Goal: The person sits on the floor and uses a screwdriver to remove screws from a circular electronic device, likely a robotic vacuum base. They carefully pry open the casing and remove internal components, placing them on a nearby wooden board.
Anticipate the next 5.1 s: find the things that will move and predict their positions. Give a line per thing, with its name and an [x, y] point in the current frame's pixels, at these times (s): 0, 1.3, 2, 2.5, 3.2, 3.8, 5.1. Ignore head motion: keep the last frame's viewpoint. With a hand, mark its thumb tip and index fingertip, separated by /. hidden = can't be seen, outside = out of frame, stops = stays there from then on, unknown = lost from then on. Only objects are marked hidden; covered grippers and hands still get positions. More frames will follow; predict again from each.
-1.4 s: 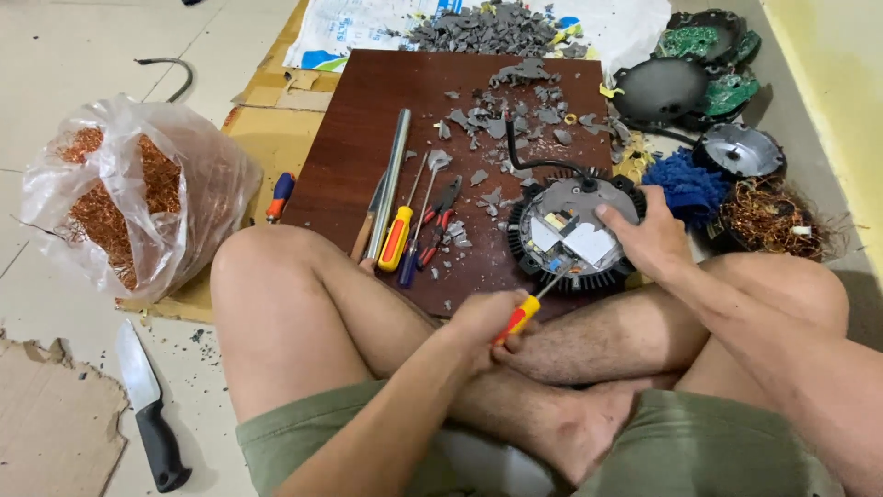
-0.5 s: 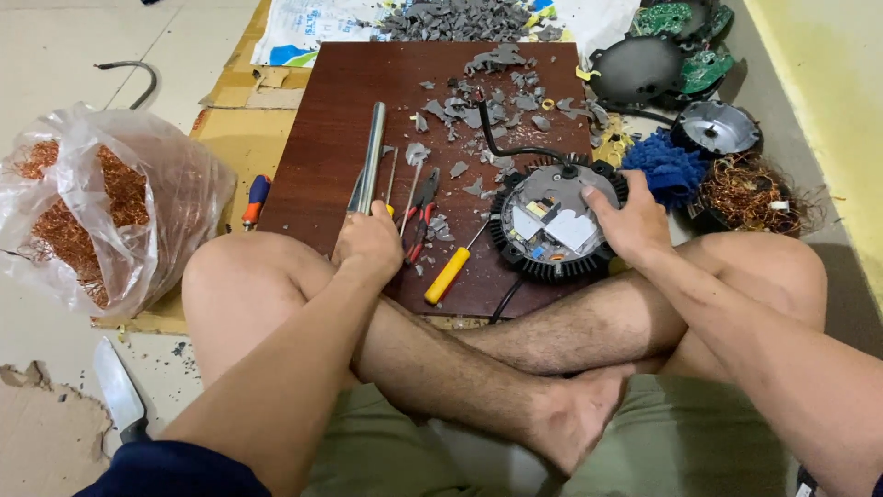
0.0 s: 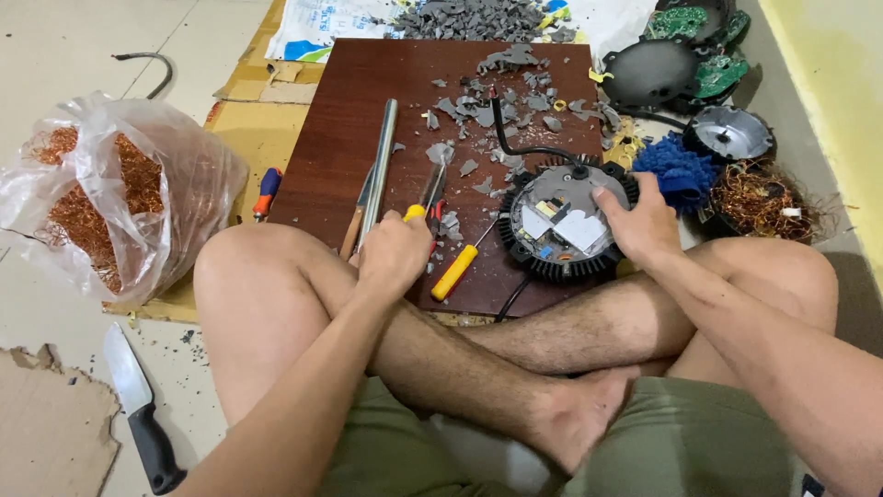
dark blue-handled screwdriver: [432, 196] [485, 267] [474, 296] [481, 296] [481, 288] [513, 302] [506, 278]
left hand: [409, 222]/[401, 228] [487, 281]/[489, 282] [491, 305]/[498, 300] [495, 314]/[504, 297] [491, 315]/[502, 303] [532, 308]/[525, 289] [529, 291]/[548, 267]
right hand: [599, 190]/[630, 178] [617, 187]/[640, 188] [552, 188]/[607, 181] [588, 200]/[637, 187] [587, 201]/[632, 186] [597, 202]/[640, 192] [593, 203]/[635, 204]

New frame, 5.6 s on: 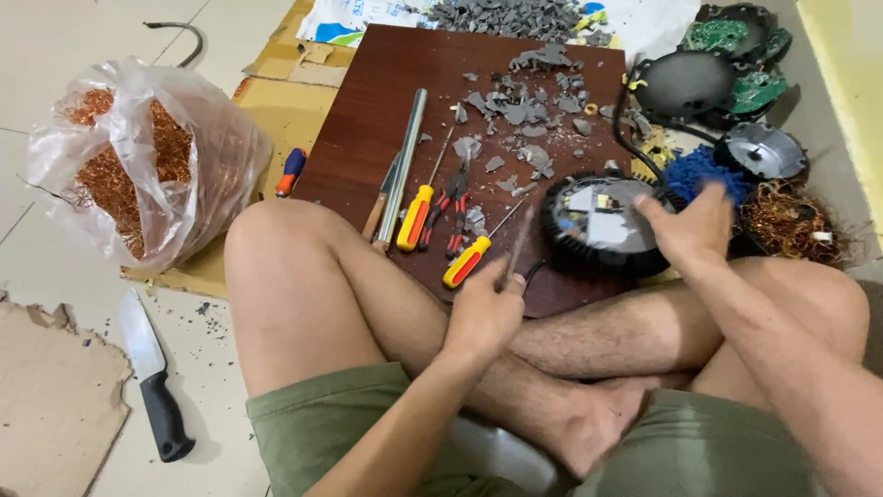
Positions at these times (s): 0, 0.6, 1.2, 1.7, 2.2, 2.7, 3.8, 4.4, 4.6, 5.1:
round black finned electronic device with cable: [607, 225] [628, 220] [628, 220] [635, 220] [611, 227] [614, 229] [617, 228] [621, 227] [617, 217] [609, 215]
dark blue-handled screwdriver: [506, 273] [495, 281] [518, 278] [524, 286] [525, 266] [587, 266] hidden hidden [587, 266] [543, 257]
left hand: [515, 280]/[511, 264] [493, 256]/[499, 264] [515, 282]/[528, 276] [529, 299]/[526, 275] [521, 273]/[532, 271] [562, 274]/[552, 279] [588, 304]/[580, 305] [578, 288]/[569, 284] [601, 302]/[579, 278] [560, 295]/[543, 269]
right hand: [642, 203]/[702, 191] [504, 195]/[504, 200] [703, 151]/[707, 144] [651, 206]/[677, 232] [623, 210]/[681, 190] [620, 209]/[665, 187] [636, 208]/[684, 188] [635, 203]/[682, 191] [639, 196]/[686, 189] [630, 198]/[678, 189]

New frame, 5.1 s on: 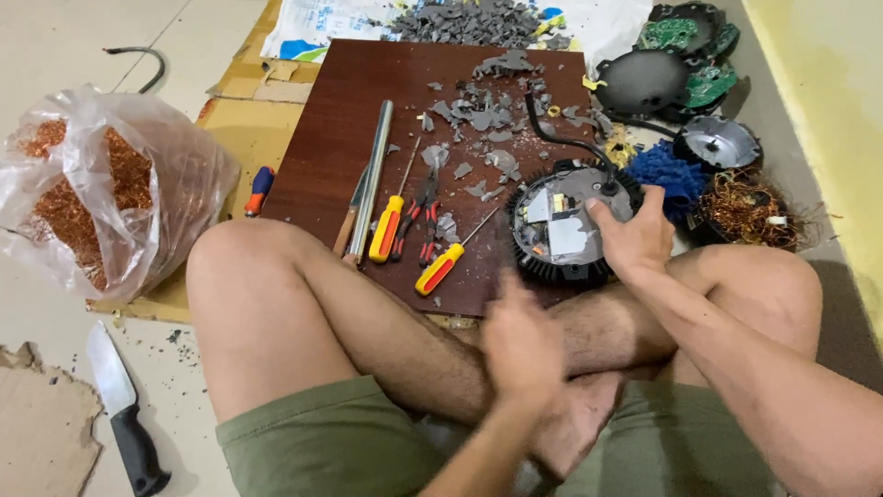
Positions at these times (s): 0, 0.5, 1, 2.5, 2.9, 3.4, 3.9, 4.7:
round black finned electronic device with cable: [571, 221] [577, 226] [574, 224] [576, 227] [577, 223] [575, 226] [571, 230] [558, 236]
dark blue-handled screwdriver: [509, 265] [499, 265] [489, 265] [510, 268] [502, 277] [506, 275] [495, 265] hidden
left hand: [526, 302]/[510, 277] [508, 285]/[497, 281] [488, 293]/[488, 273] [501, 271]/[504, 262] [501, 289]/[507, 282] [492, 287]/[503, 281] [477, 276]/[489, 274] [539, 327]/[538, 327]
right hand: [594, 202]/[640, 192] [596, 208]/[644, 191] [594, 204]/[640, 191] [592, 202]/[639, 183] [591, 200]/[639, 182] [588, 202]/[636, 184] [577, 212]/[616, 184] [561, 188]/[577, 167]

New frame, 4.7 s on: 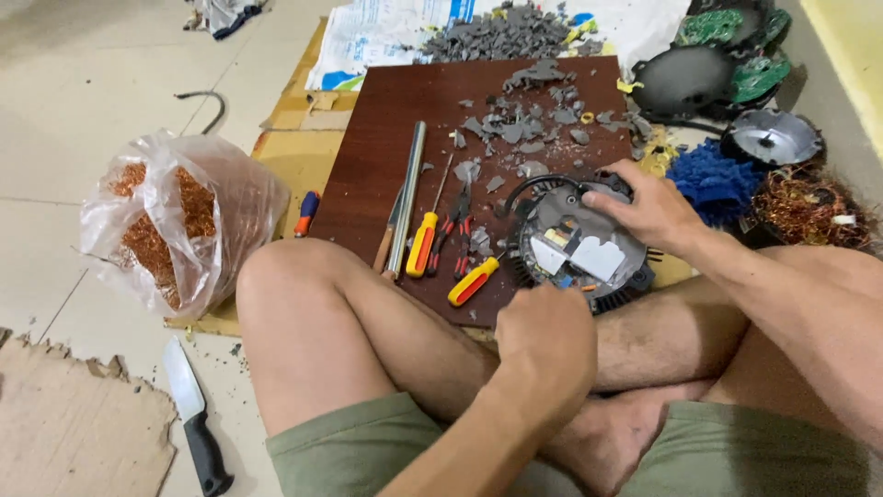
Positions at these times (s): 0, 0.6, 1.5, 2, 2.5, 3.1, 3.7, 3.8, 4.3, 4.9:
round black finned electronic device with cable: [579, 244] [578, 250] [578, 242] [582, 234] [577, 235] [581, 223] [572, 224] [568, 226] [547, 235] [571, 226]
left hand: [560, 338]/[561, 338] [548, 308]/[550, 316] [531, 329]/[533, 336] [529, 279]/[512, 269] [541, 269]/[548, 285] [519, 299]/[516, 303] [524, 322]/[526, 307] [521, 330]/[522, 313] [504, 326]/[518, 320] [512, 325]/[529, 315]
right hand: [579, 195]/[596, 173] [570, 208]/[588, 186] [583, 204]/[611, 188] [616, 201]/[655, 215] [601, 193]/[626, 210] [614, 193]/[638, 210] [603, 191]/[631, 204] [585, 181]/[617, 188] [558, 201]/[584, 185] [610, 215]/[629, 223]

